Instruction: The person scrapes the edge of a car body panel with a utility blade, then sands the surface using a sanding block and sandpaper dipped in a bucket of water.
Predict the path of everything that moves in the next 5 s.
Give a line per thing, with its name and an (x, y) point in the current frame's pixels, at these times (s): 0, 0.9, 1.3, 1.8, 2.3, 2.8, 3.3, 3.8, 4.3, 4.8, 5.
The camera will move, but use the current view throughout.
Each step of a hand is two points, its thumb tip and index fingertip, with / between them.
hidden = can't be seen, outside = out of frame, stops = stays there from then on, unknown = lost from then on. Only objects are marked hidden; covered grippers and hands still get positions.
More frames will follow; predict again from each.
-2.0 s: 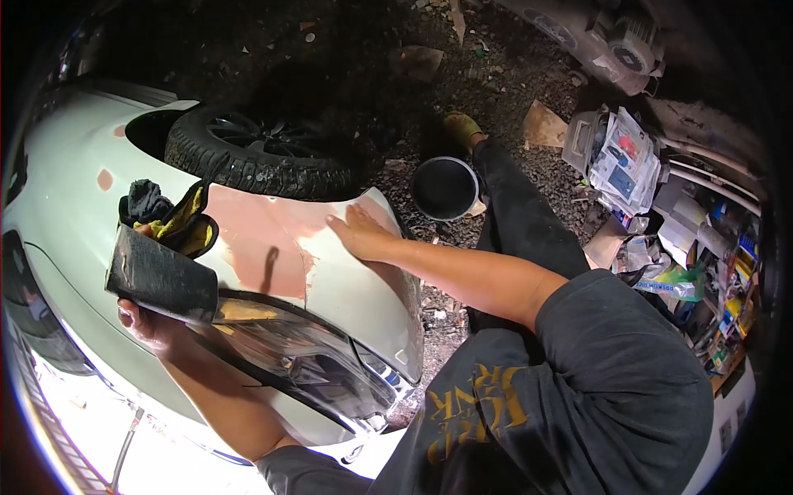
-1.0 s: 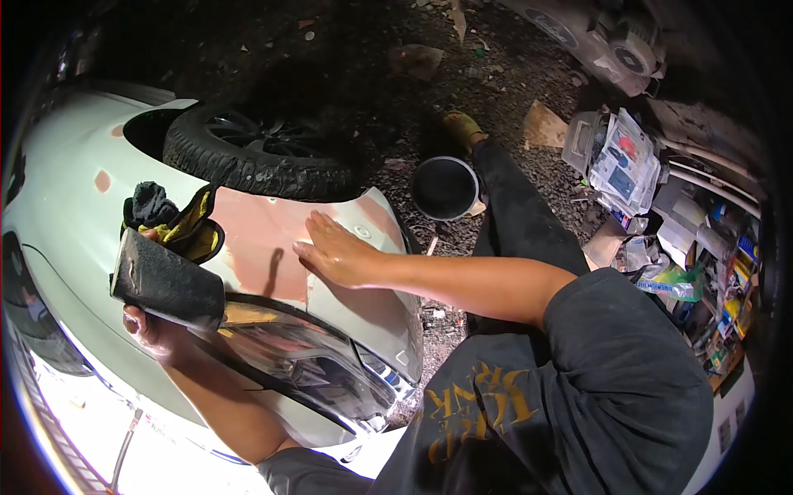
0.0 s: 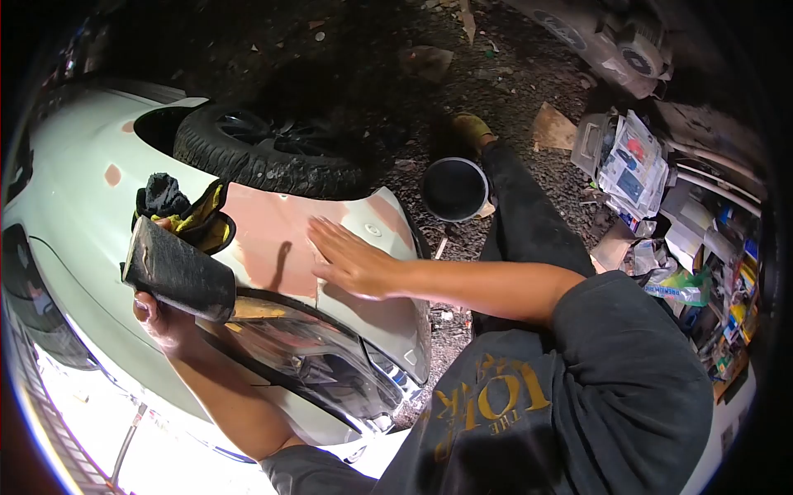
sanding block wrapped in black sandpaper: (180, 270) (176, 247) (368, 231) (446, 237) (514, 233) (553, 352) (548, 381) (575, 368) (591, 379) (611, 417) (613, 447)
black and yellow cloth: (186, 212) (176, 204) (323, 203) (465, 213) (557, 227) hidden hidden hidden hidden (573, 422) (589, 422)
left hand: (132, 298)/(152, 228) (153, 256)/(143, 217) (344, 224)/(312, 206) (450, 228)/(440, 222) (492, 259)/(484, 232) (509, 347)/(519, 300) (512, 413)/(530, 329) (537, 402)/(538, 331) (572, 392)/(536, 371) (602, 419)/(598, 398) (609, 423)/(566, 417)
right hand: (314, 270)/(312, 229) (385, 262)/(384, 236) (439, 261)/(422, 234) (491, 250)/(447, 238) (527, 229)/(488, 211) (623, 358)/(612, 377) (593, 382)/(579, 398) (592, 385)/(587, 393) (609, 381)/(619, 396) (624, 408)/(627, 442) (646, 465)/(616, 475)

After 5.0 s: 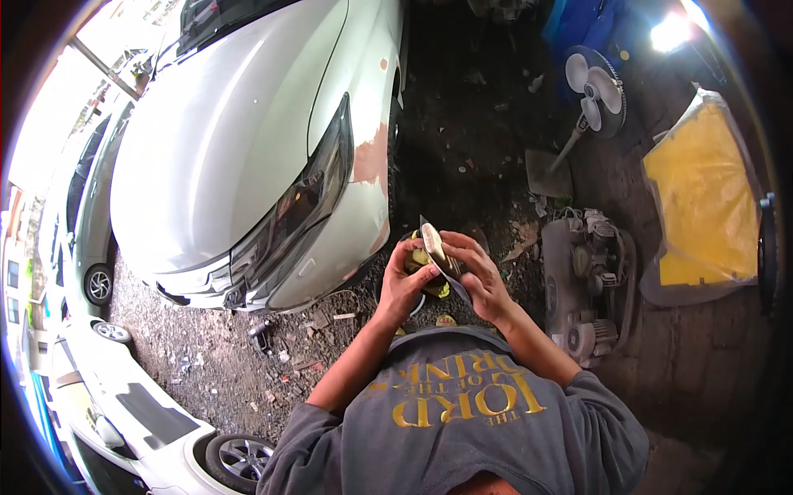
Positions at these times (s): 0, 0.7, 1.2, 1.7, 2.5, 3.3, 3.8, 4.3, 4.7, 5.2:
sanding block wrapped in black sandpaper: (440, 256) (438, 267) (437, 262) (479, 283) (441, 265) (422, 252) (415, 245) (427, 259) (453, 275) (452, 258)
black and yellow cloth: (425, 266) (423, 268) (425, 273) (400, 280) hidden hidden hidden hidden hidden (410, 261)
left hand: (436, 269)/(424, 243) (445, 294)/(434, 255) (433, 267)/(427, 255) (419, 291)/(410, 290) (426, 308)/(424, 305) (425, 298)/(437, 294) (430, 312)/(442, 308) (399, 296)/(400, 287) (401, 281)/(404, 282) (409, 263)/(412, 256)
right hand: (451, 288)/(443, 245) (452, 266)/(446, 239) (439, 279)/(438, 258) (477, 280)/(477, 278) (438, 261)/(440, 260) (416, 243)/(418, 237) (413, 250)/(417, 242) (427, 265)/(430, 257) (451, 281)/(456, 273) (451, 258)/(454, 250)

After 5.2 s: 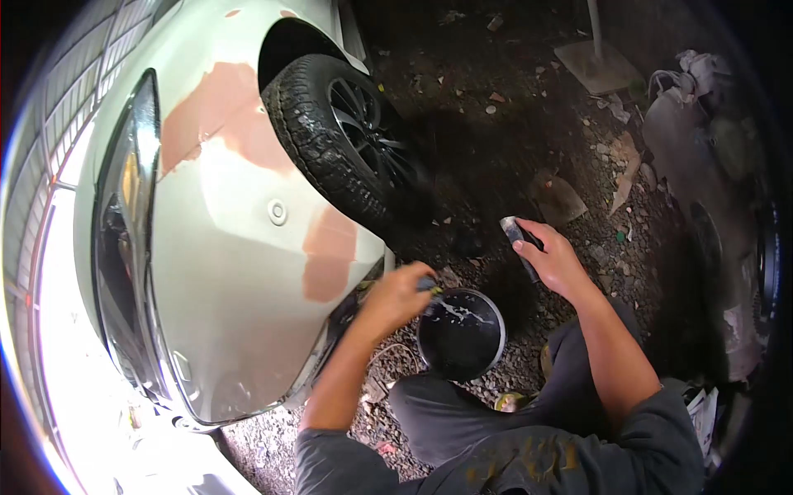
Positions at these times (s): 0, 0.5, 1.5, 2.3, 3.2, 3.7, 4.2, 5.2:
sanding block wrapped in black sandpaper: (520, 244) (433, 226) (266, 144) (292, 170) (270, 122) (248, 119) (276, 175) (224, 123)
black and yellow cloth: (428, 286) (207, 135) (208, 110) (207, 111) (204, 108) (203, 108) (201, 107) (195, 105)
left hand: (426, 292)/(430, 274) (183, 122)/(169, 102) (211, 104)/(205, 96) (210, 107)/(200, 103) (206, 106)/(201, 100) (197, 108)/(202, 99) (197, 109)/(204, 100) (191, 106)/(200, 95)
right hand: (517, 245)/(519, 223) (431, 236)/(430, 213) (286, 173)/(271, 146) (302, 180)/(287, 156) (280, 141)/(273, 115) (266, 149)/(254, 122) (283, 186)/(265, 161) (245, 146)/(230, 127)

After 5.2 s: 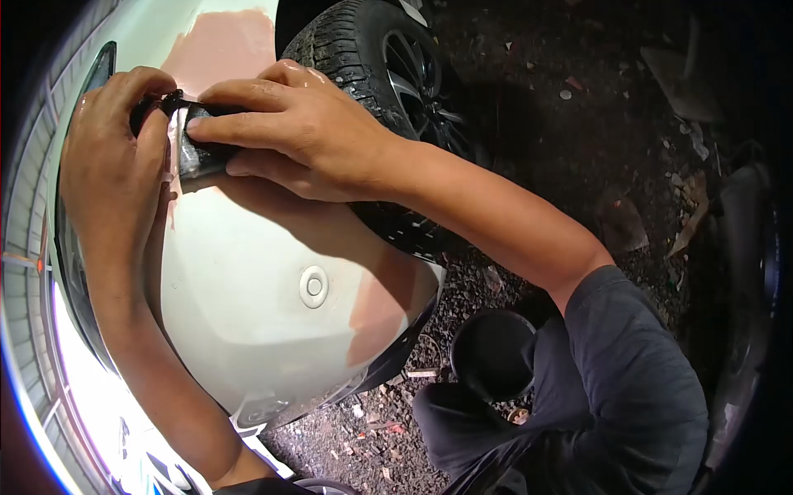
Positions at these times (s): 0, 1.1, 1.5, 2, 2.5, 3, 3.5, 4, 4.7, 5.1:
sanding block wrapped in black sandpaper: (203, 141) (283, 219) (301, 200) (261, 120) (292, 136) (343, 226) (308, 133) (280, 98) (230, 119) (203, 90)
black and yellow cloth: (151, 109) (156, 109) (152, 110) (158, 116) (151, 124) (149, 118) (151, 113) (150, 115) (154, 114) (135, 107)
left hand: (142, 115)/(159, 87) (146, 117)/(157, 89) (149, 116)/(157, 89) (192, 110)/(174, 93) (190, 111)/(159, 107) (177, 103)/(163, 87) (176, 101)/(168, 81) (170, 105)/(167, 84) (162, 105)/(167, 84) (144, 99)/(149, 75)
right hand: (251, 181)/(215, 151) (320, 227)/(278, 206) (323, 219)/(295, 188) (295, 172)/(277, 126) (316, 191)/(299, 140) (355, 245)/(335, 206) (328, 165)/(314, 123) (299, 146)/(286, 104) (255, 164)/(243, 119) (226, 135)/(220, 92)

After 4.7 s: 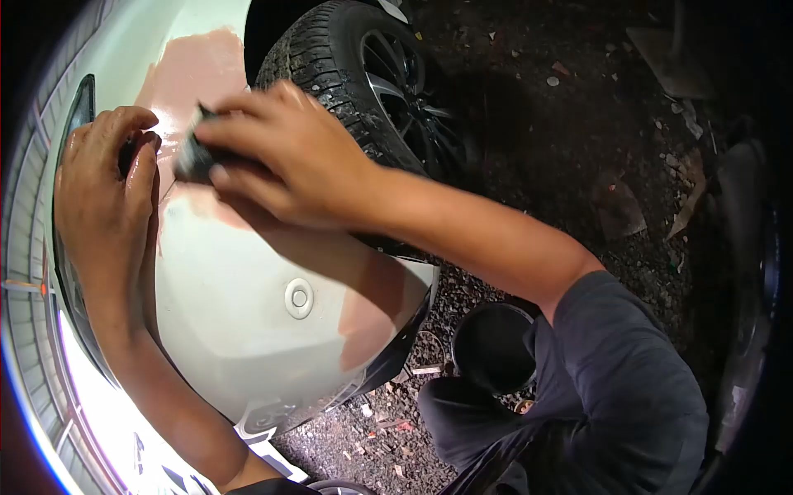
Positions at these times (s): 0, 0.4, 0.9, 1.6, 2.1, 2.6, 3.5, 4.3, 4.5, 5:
sanding block wrapped in black sandpaper: (201, 148) (173, 124) (170, 80) (307, 242) (527, 239) (524, 236) (506, 205) (496, 214) (494, 216) (501, 216)
black and yellow cloth: (131, 151) (113, 146) (109, 143) (131, 144) hidden hidden hidden hidden hidden hidden
left hand: (138, 142)/(139, 120) (120, 138)/(123, 113) (116, 137)/(121, 108) (126, 138)/(132, 102) (371, 308)/(384, 296) (524, 349)/(522, 340) (298, 178)/(239, 105) (379, 331)/(335, 275) (316, 254)/(265, 179) (308, 304)/(257, 229)
right hand: (229, 189)/(213, 147) (199, 164)/(189, 123) (176, 126)/(180, 85) (334, 265)/(309, 231) (526, 249)/(536, 205) (523, 240)/(536, 198) (505, 208)/(521, 176) (493, 224)/(511, 187) (491, 226)/(508, 188) (497, 226)/(515, 186)

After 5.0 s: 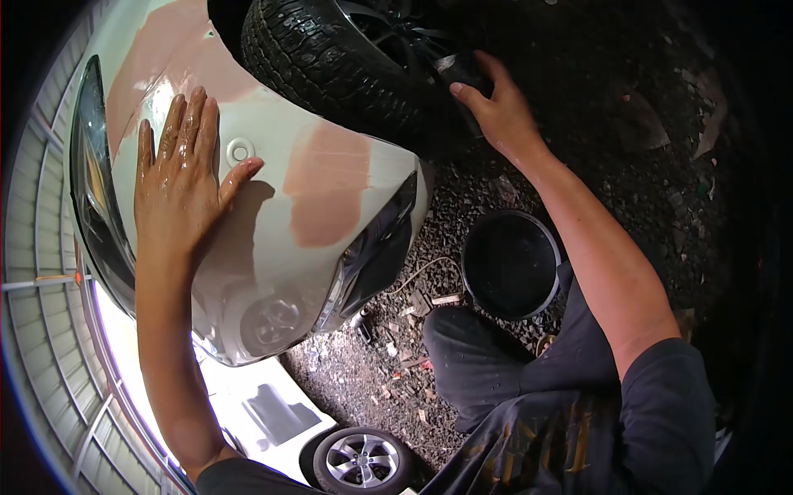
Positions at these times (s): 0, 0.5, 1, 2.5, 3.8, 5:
sanding block wrapped in black sandpaper: (462, 82) (466, 78) (464, 78) (463, 81) (476, 111) (476, 117)
left hand: (248, 158)/(205, 99) (243, 168)/(203, 107) (248, 137)/(209, 82) (263, 152)/(216, 90) (528, 252)/(516, 246) (543, 260)/(550, 254)
right hand: (453, 86)/(476, 55) (459, 83)/(481, 52) (457, 84)/(480, 53) (456, 86)/(476, 56) (470, 118)/(484, 85) (470, 125)/(482, 88)

